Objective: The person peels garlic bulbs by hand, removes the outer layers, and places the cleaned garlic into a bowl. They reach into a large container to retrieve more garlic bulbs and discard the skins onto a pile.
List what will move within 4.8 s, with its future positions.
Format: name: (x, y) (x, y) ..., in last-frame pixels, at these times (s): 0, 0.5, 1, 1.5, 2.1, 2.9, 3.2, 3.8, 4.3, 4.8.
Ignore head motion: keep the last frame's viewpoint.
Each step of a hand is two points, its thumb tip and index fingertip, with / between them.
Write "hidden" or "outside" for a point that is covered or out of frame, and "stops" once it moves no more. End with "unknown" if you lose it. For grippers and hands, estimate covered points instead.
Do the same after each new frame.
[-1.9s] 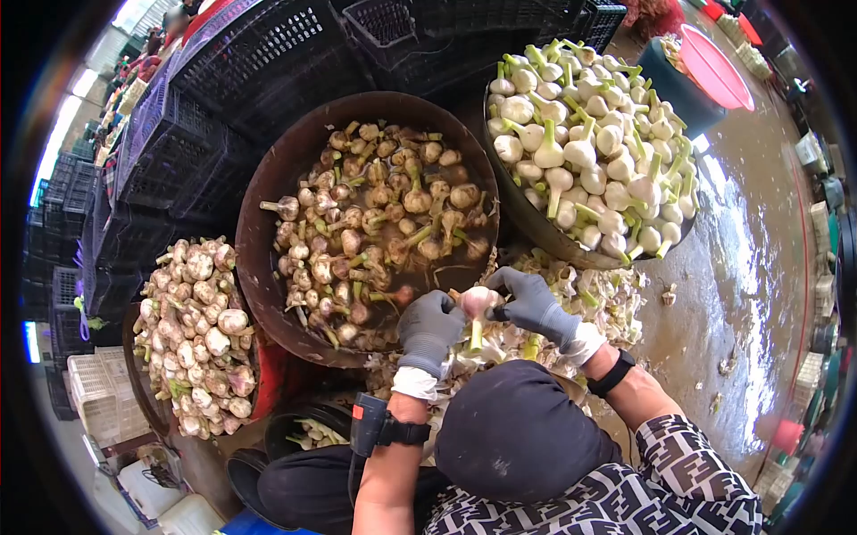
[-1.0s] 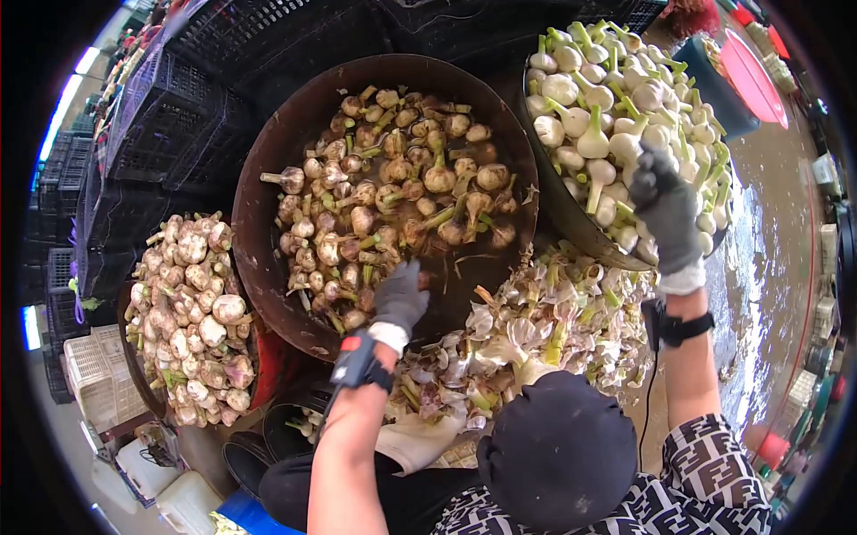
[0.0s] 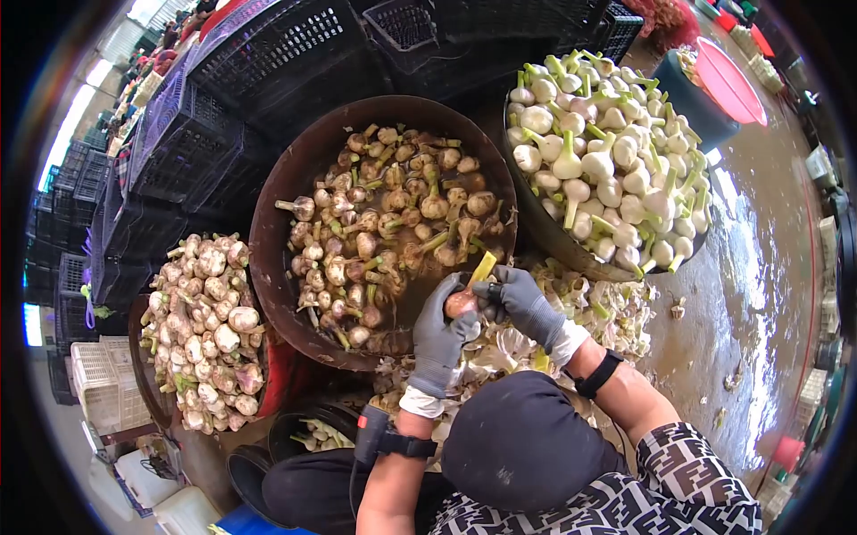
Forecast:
garlic bulb: (461, 305) (465, 299) (440, 297) (355, 383) hidden hidden hidden hidden hidden hidden
garlic bulb: hidden hidden hidden hidden (371, 315) (443, 309) (443, 312) (437, 312) (423, 304) (461, 324)
left hand: (483, 313)/(454, 278) (438, 293)/(457, 293) (457, 293)/(444, 292) (341, 390)/(340, 372) (356, 314)/(358, 306) (459, 312)/(432, 277) (462, 325)/(437, 292) (419, 299)/(438, 304) (407, 297)/(409, 293) (448, 315)/(448, 301)
right hand: (475, 279)/(480, 289) (476, 297)/(473, 289) (496, 308)/(490, 305) (554, 307)/(548, 304) (539, 321)/(533, 304) (447, 298)/(459, 291) (456, 298)/(461, 301) (462, 307)/(455, 301) (505, 301)/(499, 294) (470, 305)/(468, 292)

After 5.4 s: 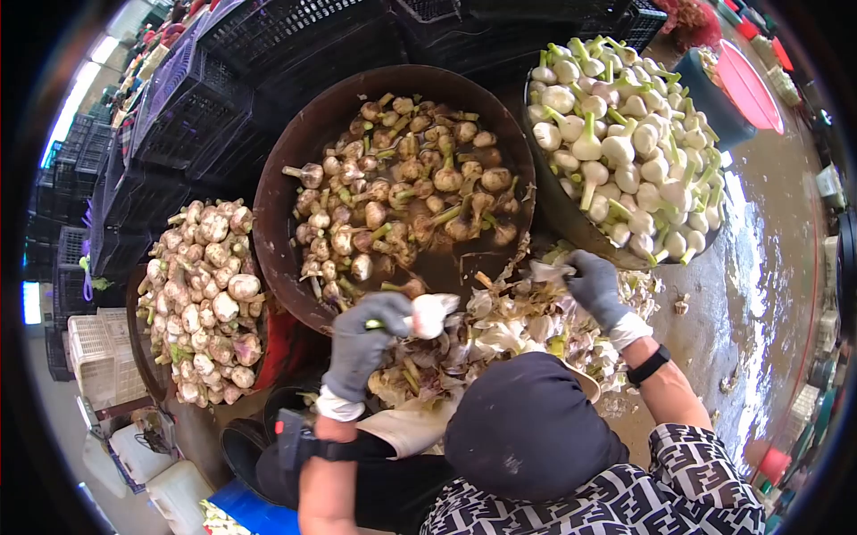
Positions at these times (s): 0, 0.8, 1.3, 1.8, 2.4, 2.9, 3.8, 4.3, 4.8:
garlic bulb: (414, 286) (418, 282) (459, 276) (461, 288) (461, 280) (447, 270) (453, 270) hidden hidden
left hand: (391, 338)/(397, 331) (402, 287)/(399, 284) (479, 281)/(442, 229) (474, 294)/(464, 267) (435, 268)/(464, 267) (415, 266)/(419, 262) (424, 274)/(438, 260) (423, 232)/(424, 213) (461, 286)/(464, 250)
right hand: (563, 272)/(568, 264) (534, 275)/(524, 249) (465, 265)/(481, 252) (487, 277)/(487, 278) (504, 273)/(496, 270) (567, 256)/(554, 239) (539, 292)/(536, 288) (620, 192)/(582, 187) (483, 264)/(486, 247)

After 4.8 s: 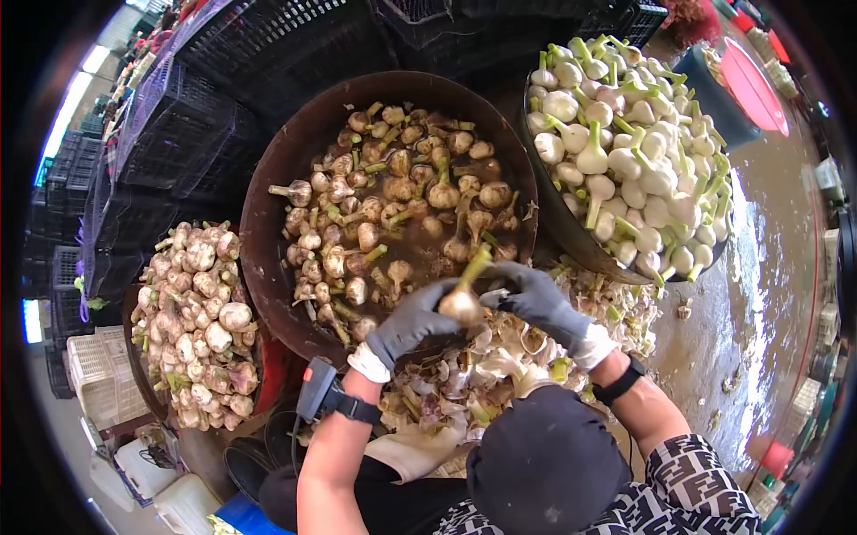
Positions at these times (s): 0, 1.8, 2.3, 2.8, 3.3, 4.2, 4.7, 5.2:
garlic bulb: (461, 306) (468, 313) (498, 327) (465, 301) hidden hidden hidden hidden
garlic bulb: hidden hidden hidden hidden (447, 319) (481, 316) (452, 311) (464, 313)
left hand: (459, 324)/(462, 280) (448, 308)/(448, 299) (487, 325)/(481, 314) (443, 306)/(450, 288) (435, 331)/(425, 325) (498, 337)/(476, 289) (429, 296)/(459, 289) (444, 301)/(474, 296)
right hand: (483, 301)/(486, 278) (561, 311)/(560, 295) (515, 320)/(523, 304) (539, 320)/(528, 300) (629, 217)/(600, 200) (484, 298)/(493, 294) (486, 311)/(481, 299) (486, 302)/(488, 293)

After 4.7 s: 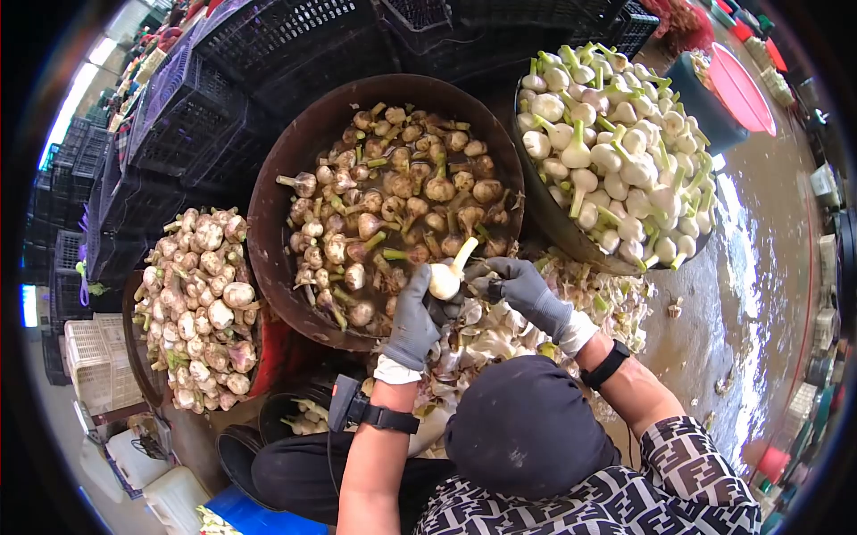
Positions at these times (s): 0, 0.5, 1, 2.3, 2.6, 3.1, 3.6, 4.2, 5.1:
garlic bulb: (443, 281) (454, 283) (465, 276) (479, 271) (485, 284) (484, 303) (498, 251) (489, 256) hidden
left hand: (423, 266)/(450, 263) (436, 269)/(464, 267) (442, 270)/(447, 264) (467, 285)/(461, 273) (469, 292)/(467, 278) (469, 298)/(462, 297) (488, 332)/(476, 334) (478, 297)/(476, 288) (412, 319)/(409, 300)
right hand: (474, 282)/(470, 273) (474, 275)/(476, 268) (489, 266)/(488, 265) (484, 282)/(484, 269) (487, 297)/(491, 278) (491, 316)/(491, 294) (521, 262)/(500, 250) (510, 259)/(484, 258) (541, 285)/(542, 270)

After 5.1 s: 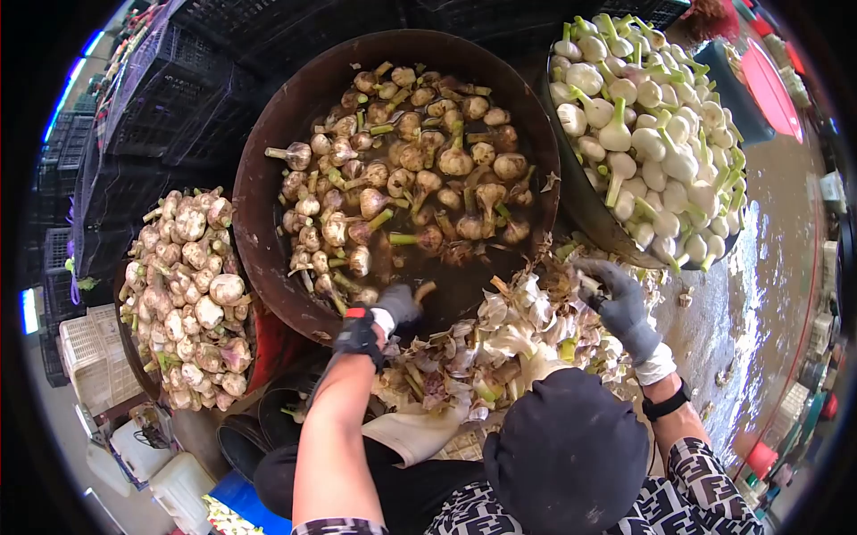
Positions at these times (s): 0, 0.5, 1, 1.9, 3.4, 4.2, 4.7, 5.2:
garlic bulb: (418, 296) (490, 298) (495, 297) (421, 268) (210, 446) hidden hidden hidden
left hand: (421, 308)/(417, 285) (511, 322)/(502, 263) (511, 310)/(483, 262) (436, 270)/(435, 249) (212, 460)/(205, 446) (345, 416)/(326, 400) (341, 382)/(336, 369) (326, 386)/(304, 368)
right hand: (578, 288)/(579, 270) (500, 286)/(502, 278) (499, 276)/(506, 280) (481, 288)/(470, 269) (278, 518)/(280, 465) (388, 283)/(381, 274) (354, 297)/(366, 281) (368, 286)/(379, 274)

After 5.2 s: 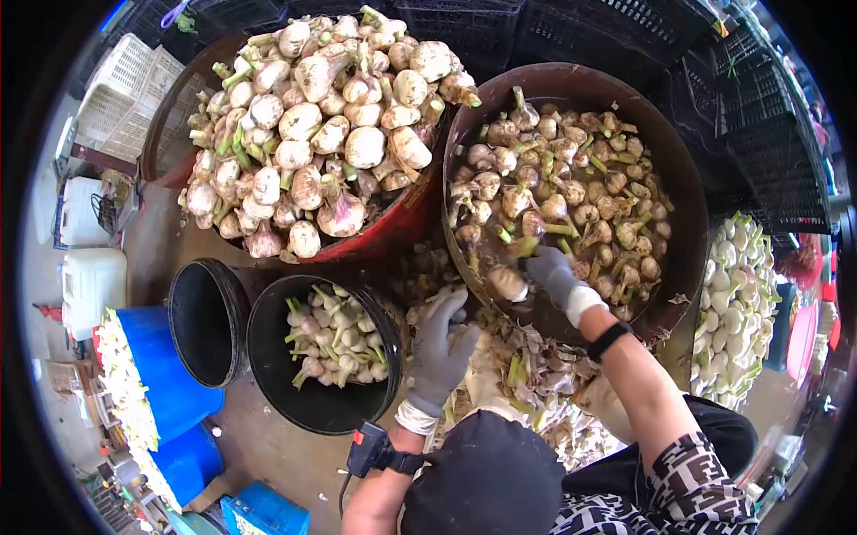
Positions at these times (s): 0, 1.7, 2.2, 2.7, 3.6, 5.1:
garlic bulb: (508, 282) (520, 346) (543, 360) (553, 341) (611, 351) (628, 337)
left hand: (479, 330)/(464, 295) (495, 316)/(498, 304) (529, 342)/(527, 319) (511, 301)/(526, 304) (579, 344)/(581, 326) (608, 338)/(599, 305)
right hand: (515, 265)/(523, 262) (584, 372)/(593, 348) (573, 340)/(577, 336) (579, 366)/(580, 311) (614, 347)/(608, 310) (636, 337)/(625, 300)

